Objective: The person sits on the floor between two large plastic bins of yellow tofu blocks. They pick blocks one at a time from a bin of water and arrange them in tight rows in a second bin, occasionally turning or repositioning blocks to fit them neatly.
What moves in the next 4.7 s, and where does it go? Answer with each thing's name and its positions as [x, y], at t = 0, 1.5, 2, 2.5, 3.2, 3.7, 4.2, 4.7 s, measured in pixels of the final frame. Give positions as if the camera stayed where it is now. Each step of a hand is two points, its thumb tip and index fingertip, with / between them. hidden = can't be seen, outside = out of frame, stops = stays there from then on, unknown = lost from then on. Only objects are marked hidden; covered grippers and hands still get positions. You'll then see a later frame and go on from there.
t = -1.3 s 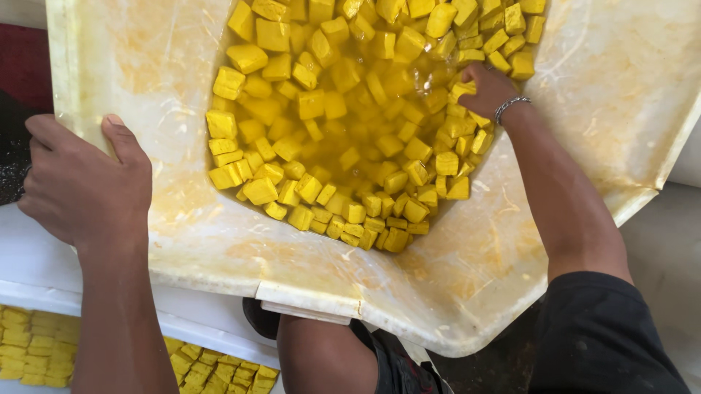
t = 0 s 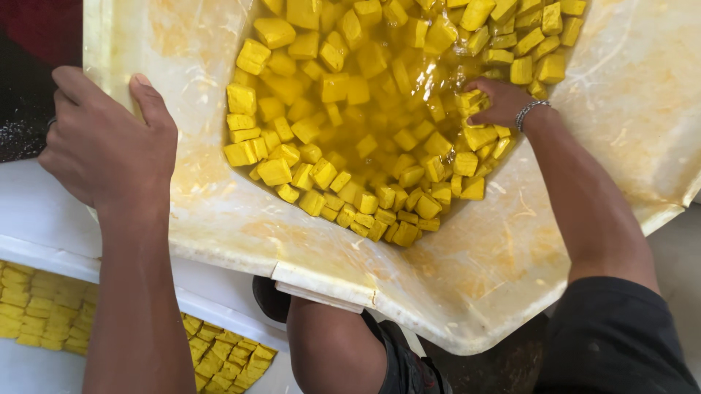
bunch of yellow tofu blocks: [472, 103] [388, 146] [369, 96] [351, 139] [127, 280] [185, 278] [202, 277] hidden
left hand: [134, 99]/[89, 100] [150, 74]/[102, 83] [219, 106]/[183, 78] [282, 142]/[323, 123] [59, 339]/[75, 321] [142, 291]/[171, 279] [189, 291]/[185, 281] [123, 272]/[104, 263]
right hand: [469, 121]/[467, 87] [410, 165]/[386, 140] [363, 131]/[375, 80] [344, 176]/[375, 129] [156, 287]/[109, 271] [205, 268]/[192, 266] [219, 275]/[202, 261] [272, 119]/[254, 107]

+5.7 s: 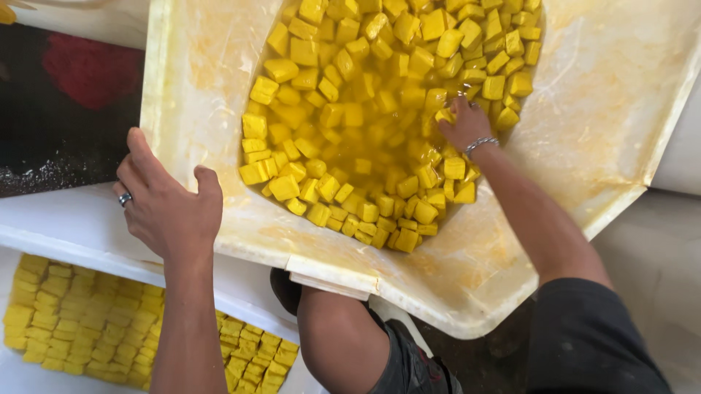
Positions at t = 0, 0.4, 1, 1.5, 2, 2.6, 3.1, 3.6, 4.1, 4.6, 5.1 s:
bunch of yellow tofu blocks: [445, 115] [435, 108] [393, 93] [384, 96] [357, 102] [285, 40] [286, 44] [308, 16] [121, 310] [166, 328] [157, 346]
left hand: [200, 173]/[132, 131] [202, 173]/[134, 130] [203, 175]/[136, 131] [204, 171]/[136, 128] [209, 172]/[140, 129] [209, 169]/[141, 130] [212, 169]/[144, 127] [222, 148]/[146, 122] outside outside outside
right hand: [437, 124]/[450, 108] [416, 130]/[432, 105] [380, 111]/[394, 84] [370, 107]/[391, 87] [350, 119]/[367, 85] [277, 65]/[282, 22] [280, 73]/[289, 16] [301, 43]/outside [151, 322]/[94, 294] [189, 326]/[160, 336] [166, 362]/[161, 348]

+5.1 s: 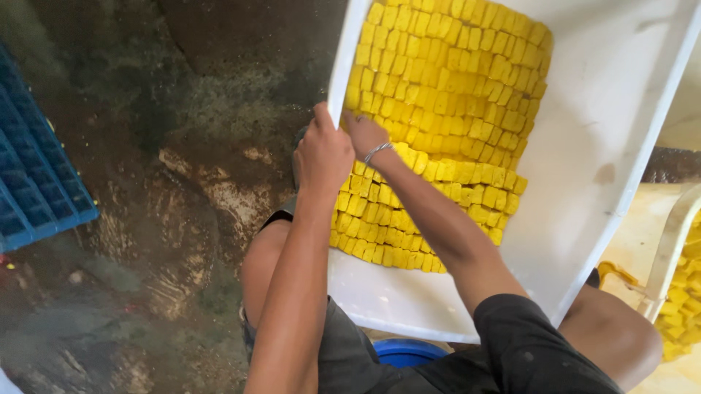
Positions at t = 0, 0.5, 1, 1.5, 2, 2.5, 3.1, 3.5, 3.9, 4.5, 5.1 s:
bunch of yellow tofu blocks: hidden hidden hidden [581, 301] [563, 278] [587, 277] [610, 206] [589, 218] [587, 220] [625, 189] [608, 191]
left hand: [338, 129]/[324, 110] [322, 118]/[300, 75] [638, 244]/[647, 220] [616, 233]/[614, 219] [621, 239]/[619, 227] [630, 244]/[625, 234] [640, 251]/[636, 241] [635, 248]/[631, 236] [635, 248]/[630, 238] [641, 252]/[635, 243] [642, 253]/[634, 244]
right hand: [337, 137]/[341, 124] [416, 131]/[427, 100] [647, 320]/[650, 315] [572, 298]/[585, 301] [549, 281]/[570, 278] [575, 270]/[596, 274] [597, 214]/[621, 205] [565, 213]/[609, 216] [566, 222]/[609, 221] [602, 188]/[657, 195] [571, 184]/[638, 194]

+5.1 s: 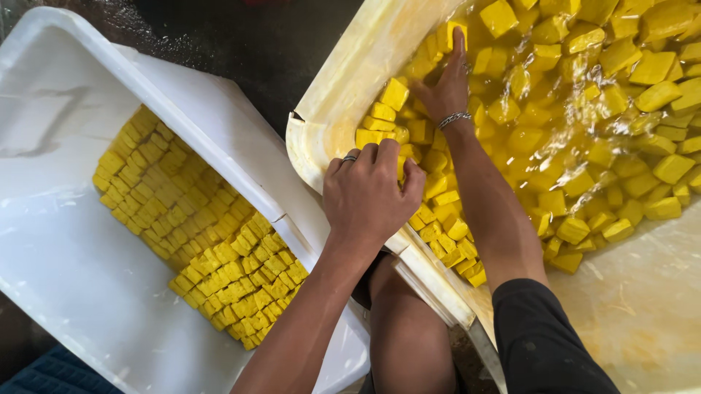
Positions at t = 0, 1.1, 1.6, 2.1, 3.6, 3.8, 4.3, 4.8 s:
bunch of yellow tofu blocks: [440, 46] outside [191, 163] [276, 156] hidden hidden hidden hidden
bunch of yellow tofu blocks: hidden hidden hidden hidden hidden hidden [534, 114] [498, 80]
left hand: [407, 163]/[391, 162] [364, 145]/[368, 106] [170, 192]/[217, 169] [250, 175]/[261, 165] [366, 109]/[330, 31] [361, 116]/[324, 40] [345, 120]/[328, 69] [356, 118]/[339, 70]
right hand: [409, 77]/[462, 18] [468, 59]/outside [214, 198]/[178, 134] [314, 158]/[281, 150] [535, 126]/[536, 113] [509, 160]/[519, 137] [514, 114]/[533, 103] [490, 89]/[506, 63]

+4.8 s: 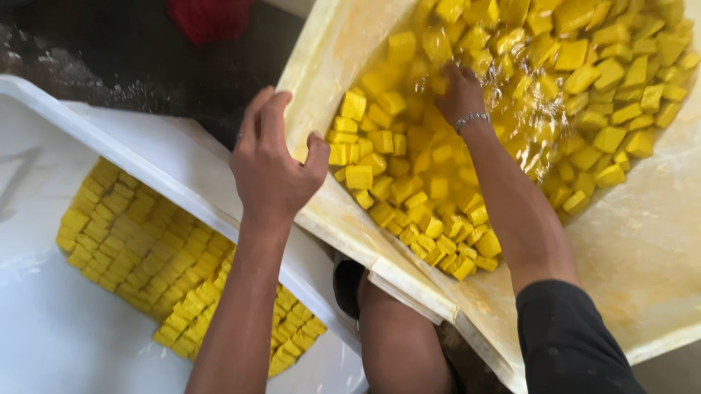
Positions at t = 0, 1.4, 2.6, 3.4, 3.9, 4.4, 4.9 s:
bunch of yellow tofu blocks: [440, 82] [382, 102] [450, 87] [388, 101] [397, 110] [505, 108] [422, 49]
right hand: [434, 91]/[443, 66] [373, 130]/[391, 79] [433, 103]/[464, 64] [381, 124]/[396, 71] [394, 119]/[416, 87] [478, 112]/[531, 89] [410, 73]/[421, 24]

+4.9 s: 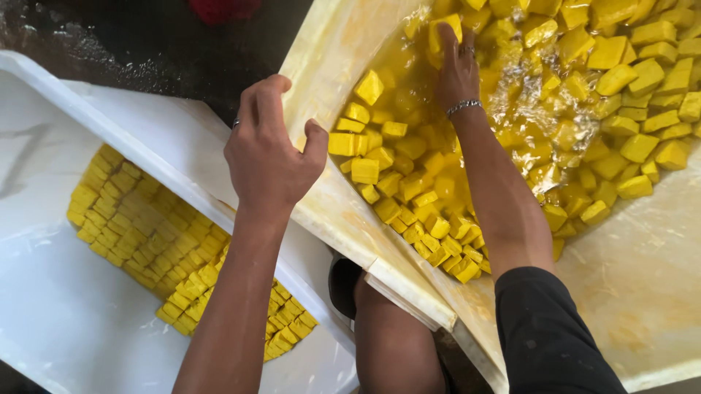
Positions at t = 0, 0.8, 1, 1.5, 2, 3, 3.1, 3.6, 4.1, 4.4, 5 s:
bunch of yellow tofu blocks: [444, 37] [461, 36] [471, 31] [164, 257] [170, 340] [282, 245] [270, 230] [241, 215] [251, 216] [255, 222] [251, 223]
left hand: [307, 124]/[285, 82] [315, 124]/[290, 81] [321, 116]/[292, 78] [113, 276]/[137, 229] [162, 336]/[173, 307] [266, 261]/[278, 238] [258, 253]/[270, 233] [222, 227]/[210, 216] [252, 227]/[241, 216] [257, 233]/[240, 219] [236, 233]/[224, 213]
right hand: [429, 62]/[444, 10] [438, 45]/outside [436, 56]/outside [215, 289]/[156, 283] [178, 368]/[139, 367] [279, 277]/[266, 225] [264, 256]/[251, 204] [265, 208]/[247, 212] [259, 219]/[243, 206] [267, 223]/[256, 207] [264, 215]/[258, 209]

